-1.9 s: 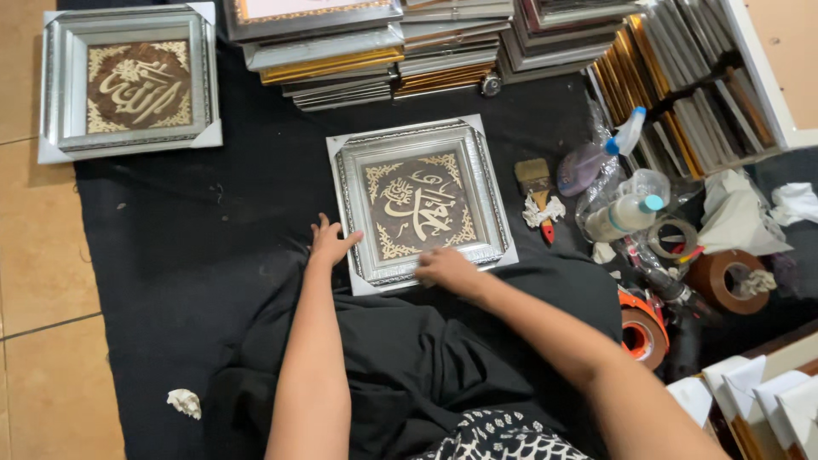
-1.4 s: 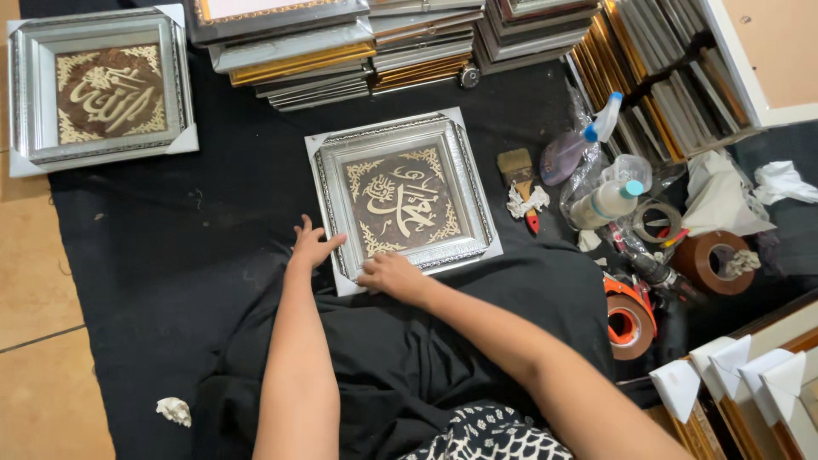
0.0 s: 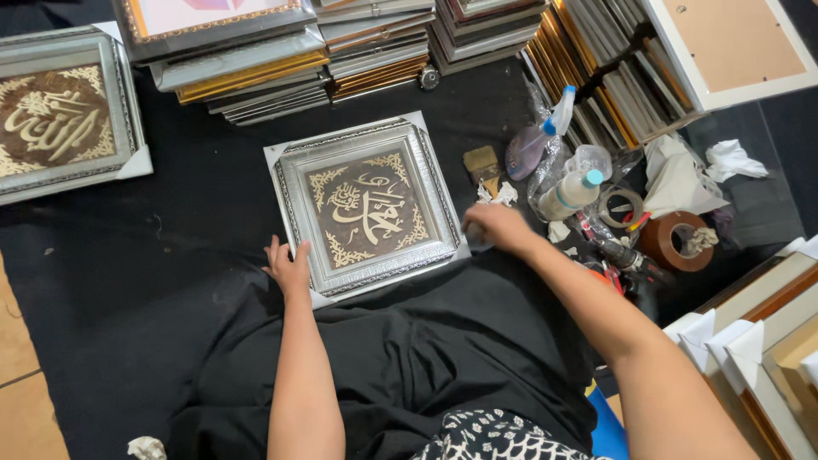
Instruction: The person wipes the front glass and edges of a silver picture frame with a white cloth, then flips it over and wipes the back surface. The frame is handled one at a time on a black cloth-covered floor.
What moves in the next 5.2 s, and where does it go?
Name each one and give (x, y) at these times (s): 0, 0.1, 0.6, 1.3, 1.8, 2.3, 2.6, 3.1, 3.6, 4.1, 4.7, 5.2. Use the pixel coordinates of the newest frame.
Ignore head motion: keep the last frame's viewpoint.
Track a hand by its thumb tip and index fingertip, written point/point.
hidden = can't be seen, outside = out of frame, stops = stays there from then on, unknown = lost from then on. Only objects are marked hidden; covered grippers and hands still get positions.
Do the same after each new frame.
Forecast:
small grayish wiping cloth: (474, 230) (457, 249) (478, 215) (459, 215) (456, 204) (452, 202) (442, 177) (443, 192) (418, 126) (435, 147) (447, 174) (442, 162)
left hand: (307, 241)/(297, 246) (306, 241)/(297, 245) (305, 242)/(294, 246) (299, 235)/(283, 232) stops
right hand: (473, 230)/(468, 223) (458, 251)/(453, 252) (481, 223)/(474, 215) (455, 224)/(457, 215) (452, 213)/(454, 205) (447, 208)/(446, 197) (437, 182)/(438, 172) (444, 199)/(440, 189) (419, 133)/(415, 120) (430, 150)/(433, 144) (446, 182)/(443, 170) (443, 166)/(442, 160)

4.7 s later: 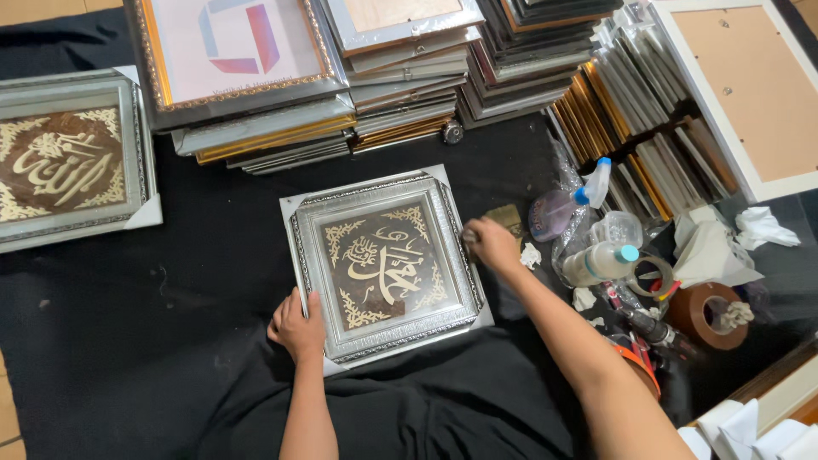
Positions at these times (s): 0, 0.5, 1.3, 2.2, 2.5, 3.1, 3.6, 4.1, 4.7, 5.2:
small grayish wiping cloth: (469, 236) (464, 223) (459, 208) (422, 166) (439, 164) (406, 171) (417, 166) (359, 174) (420, 164) (411, 176)
left hand: (313, 294)/(297, 287) (313, 293)/(298, 287) (308, 274)/(288, 259) (312, 274)/(293, 266) stops
right hand: (468, 245)/(464, 232) (465, 227)/(463, 221) (455, 213)/(454, 202) (422, 164)/(421, 164) (443, 175)/(441, 162) (403, 169)/(404, 168) (415, 161)/(418, 162) (366, 184)/(360, 175) (412, 165)/(413, 160) (407, 179)/(407, 174)

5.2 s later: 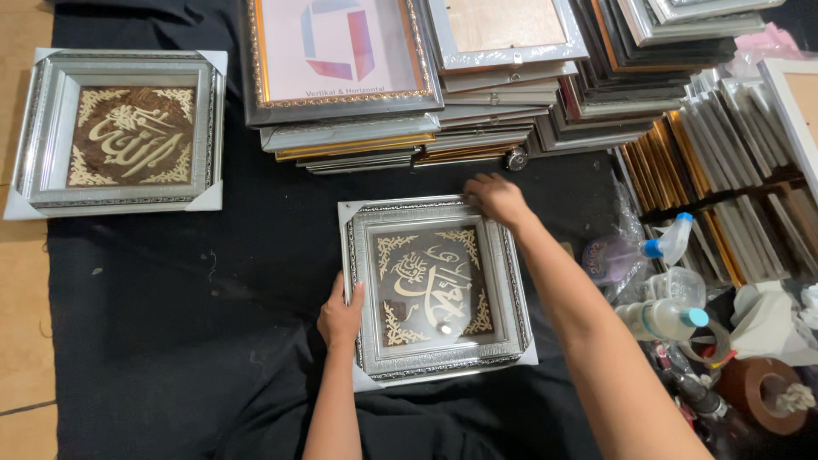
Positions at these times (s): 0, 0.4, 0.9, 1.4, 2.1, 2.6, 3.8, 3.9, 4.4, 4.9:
small grayish wiping cloth: (470, 198) (418, 201) (437, 200) (415, 193) (351, 203) (336, 195) (346, 233) (344, 224) (342, 226) (346, 264)
left hand: (359, 283)/(343, 271) (362, 282)/(346, 270) (360, 282)/(345, 270) (361, 282)/(344, 271) (364, 282)/(348, 271) (362, 281)/(346, 271) (364, 283)/(347, 275) (363, 283)/(347, 274) (346, 279)/(349, 279) (297, 297)/(352, 293)
right hand: (467, 200)/(467, 195) (416, 204)/(413, 197) (432, 202)/(434, 198) (419, 201)/(410, 193) (355, 208)/(348, 207) (338, 202)/(335, 198) (351, 236)/(350, 235) (350, 226)/(349, 228) (347, 228)/(348, 230) (351, 265)/(352, 267)

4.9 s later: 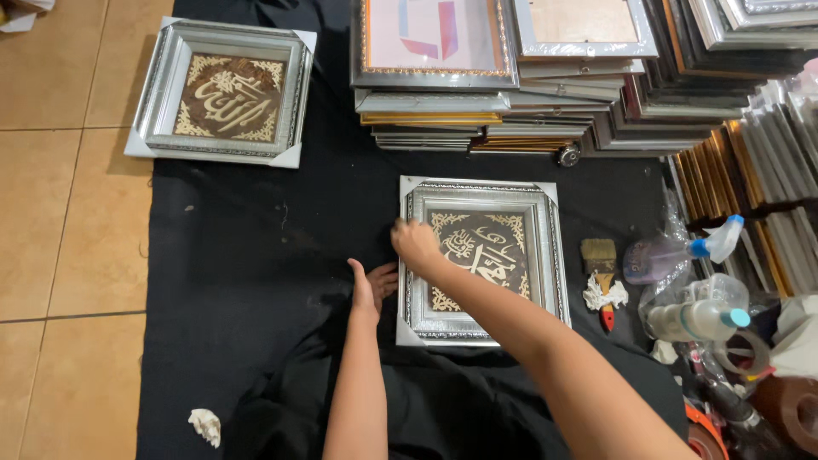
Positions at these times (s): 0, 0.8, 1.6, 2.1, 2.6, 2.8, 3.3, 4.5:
small grayish wiping cloth: (396, 234) (390, 283) (392, 304) (404, 353) (411, 362) (389, 336) (393, 349) (446, 353)
left hand: (350, 257)/(396, 264) (349, 261)/(391, 265) (345, 262)/(390, 262) (406, 274)/(398, 268) (404, 273)/(398, 267) (402, 272)/(397, 267) (402, 274)/(398, 269) (409, 280)/(396, 280)
right hand: (401, 236)/(401, 238) (397, 285)/(396, 286) (394, 309)/(397, 305) (401, 354)/(404, 349) (408, 361)/(411, 357) (385, 338)/(388, 332) (394, 355)/(392, 346) (443, 352)/(445, 346)

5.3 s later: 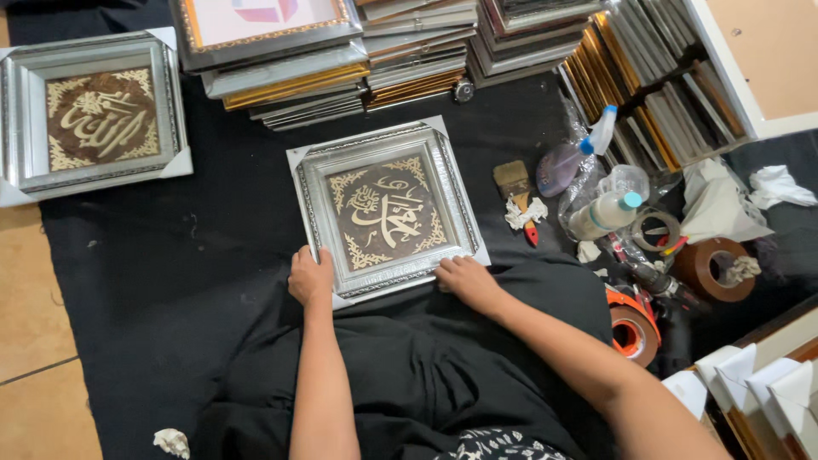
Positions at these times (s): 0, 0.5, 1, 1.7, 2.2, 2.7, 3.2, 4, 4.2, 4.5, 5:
small grayish wiping cloth: (444, 281) (407, 292) (431, 278) (469, 276) (479, 262) (497, 238) (479, 242) (447, 267) (478, 254) (474, 221) (454, 148)
left hand: (321, 250)/(312, 253) (327, 267)/(306, 254) (324, 265)/(304, 252) (325, 266)/(305, 253) stops
right hand: (438, 284)/(441, 275) (404, 298)/(405, 287) (426, 279)/(427, 277) (460, 283)/(465, 274) (478, 269)/(478, 269) (496, 241)/(492, 230) (470, 253)/(482, 233) (446, 278)/(446, 255) (484, 265)/(484, 247) (479, 229)/(473, 216) (456, 153)/(449, 143)

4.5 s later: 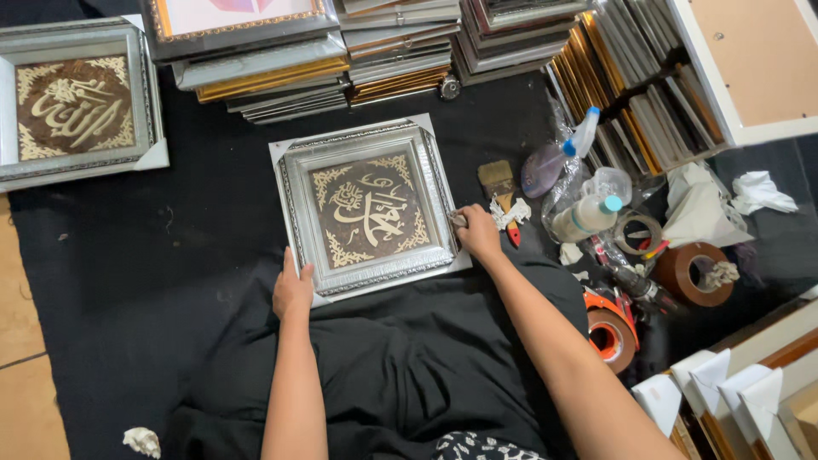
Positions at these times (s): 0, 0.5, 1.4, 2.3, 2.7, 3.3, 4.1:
small grayish wiping cloth: (458, 220) (439, 145) (401, 249) (326, 313) (285, 268) (251, 141) (296, 137)
left hand: (307, 264)/(288, 250) (310, 265)/(291, 252) (286, 250)/(292, 254) (279, 257)/(301, 263) (244, 263)/(284, 258) (311, 254)/(304, 262) (310, 250)/(298, 259)
right hand: (463, 228)/(457, 215) (441, 151)/(434, 141) (411, 262)/(404, 257) (322, 316)/(324, 309) (287, 276)/(289, 270) (253, 163)/(253, 153) (283, 160)/(292, 135)

